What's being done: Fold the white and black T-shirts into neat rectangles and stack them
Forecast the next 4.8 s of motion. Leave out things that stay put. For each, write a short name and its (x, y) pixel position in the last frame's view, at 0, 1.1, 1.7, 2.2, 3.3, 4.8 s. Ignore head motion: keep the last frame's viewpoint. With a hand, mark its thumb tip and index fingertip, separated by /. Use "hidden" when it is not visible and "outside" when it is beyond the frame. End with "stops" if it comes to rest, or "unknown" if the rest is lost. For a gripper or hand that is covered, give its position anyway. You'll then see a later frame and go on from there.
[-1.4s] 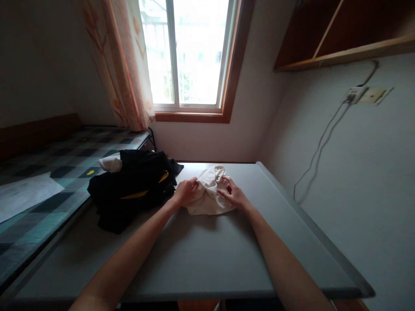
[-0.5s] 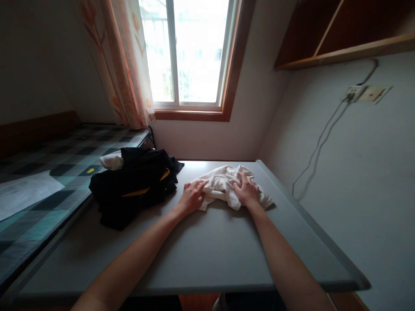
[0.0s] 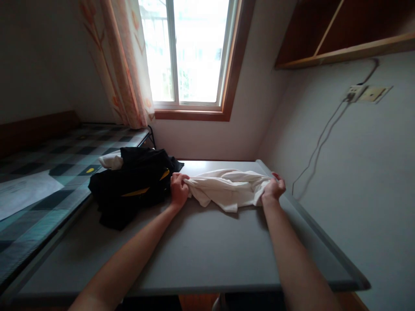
white T-shirt: (227, 188) (223, 192) (223, 191) (239, 158) (230, 207) (221, 193)
left hand: (183, 182)/(190, 180) (193, 183)/(195, 185) (197, 181)/(201, 177) (199, 146)/(204, 139) (202, 197)/(202, 188) (198, 191)/(199, 180)

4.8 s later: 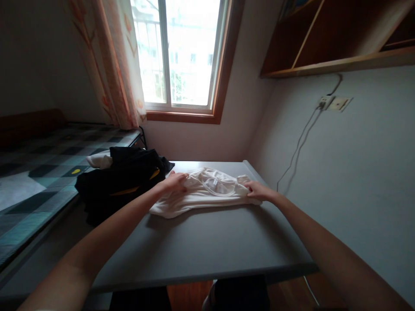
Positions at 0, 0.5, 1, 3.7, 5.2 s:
white T-shirt: (209, 191) (208, 189) (208, 196) (242, 226) (235, 214)
left hand: (187, 190)/(189, 179) (187, 188)/(186, 188) (186, 194)/(184, 187) (189, 153)/(186, 157) (193, 165)/(187, 165)
right hand: (248, 196)/(244, 193) (244, 167)/(240, 169) (250, 209)/(246, 202) (279, 155)/(269, 160) (245, 177)/(247, 174)

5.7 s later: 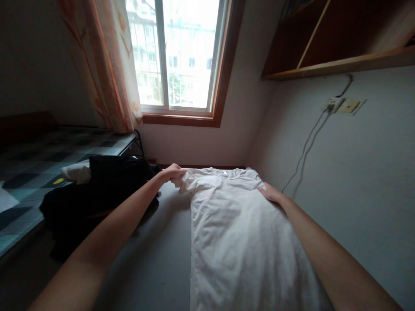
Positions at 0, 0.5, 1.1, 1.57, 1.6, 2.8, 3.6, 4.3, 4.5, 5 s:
white T-shirt: (241, 235) (239, 237) (236, 233) (231, 226) (231, 226) (238, 235) (244, 243) (246, 242) (246, 243) (248, 249)
left hand: (189, 173)/(183, 178) (198, 181)/(196, 179) (206, 186)/(200, 174) (203, 180)/(198, 170) (203, 179)/(198, 170) (198, 190)/(198, 180) (193, 219)/(195, 220) (186, 221)/(186, 224) (187, 223)/(186, 223) (191, 256)/(193, 254)
right hand: (258, 188)/(260, 185) (232, 186)/(237, 180) unknown

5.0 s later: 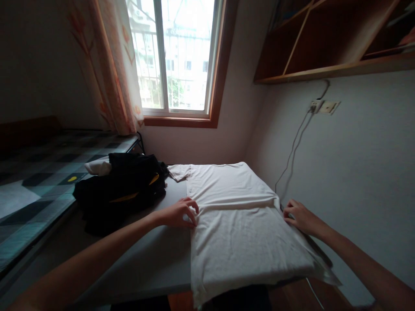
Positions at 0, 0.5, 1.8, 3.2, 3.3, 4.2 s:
white T-shirt: (241, 225) (238, 225) (232, 218) stops
left hand: (195, 229)/(197, 228) (196, 218)/(199, 215) (196, 208)/(196, 191) (185, 192)/(182, 180) stops
right hand: (285, 218)/(286, 220) (284, 215)/(279, 213) (215, 179)/(219, 175) unknown

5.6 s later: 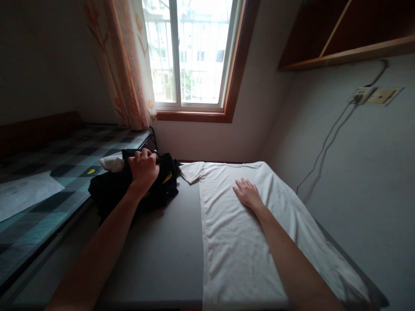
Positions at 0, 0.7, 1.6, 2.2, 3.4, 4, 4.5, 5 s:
black T-shirt with yellow and white print: (150, 187) (178, 214) (184, 179) (188, 179) (185, 206) (187, 203) (179, 221) (184, 215)
left hand: (158, 163)/(155, 160) (204, 189)/(208, 186) (179, 163)/(181, 163) (179, 157)/(177, 156) (186, 200)/(191, 194) (183, 177)/(185, 177) (206, 188)/(213, 179) (195, 186)/(195, 187)
right hand: (234, 188)/(236, 181) (200, 213)/(197, 192) (215, 188)/(211, 175) (216, 186)/(217, 183) (216, 187)/(213, 186) (234, 176)/(229, 185) (212, 195)/(208, 195) (222, 182)/(218, 185)

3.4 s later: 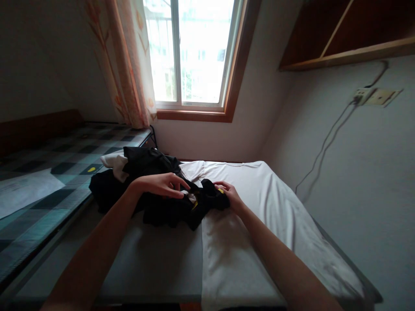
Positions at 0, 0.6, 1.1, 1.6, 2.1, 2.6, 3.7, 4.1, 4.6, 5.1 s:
black T-shirt with yellow and white print: (185, 204) (187, 201) (179, 219) (184, 213) (184, 213) (184, 212) (181, 216) (183, 217) (166, 185) (171, 183)
left hand: (186, 197)/(190, 192) (183, 175)/(185, 175) (206, 186)/(212, 177) (194, 184)/(195, 185) (197, 179)/(199, 176) (175, 184)/(177, 184) (205, 187)/(202, 171) (196, 185)/(203, 177) unknown
right hand: (215, 185)/(212, 184) (233, 175)/(229, 184) (212, 193)/(207, 194) (222, 180)/(217, 183) (230, 175)/(212, 180) (221, 181)/(219, 180) (226, 183)/(205, 184) (215, 185)/(210, 189) (215, 187)/(216, 187) (238, 176)/(242, 176)

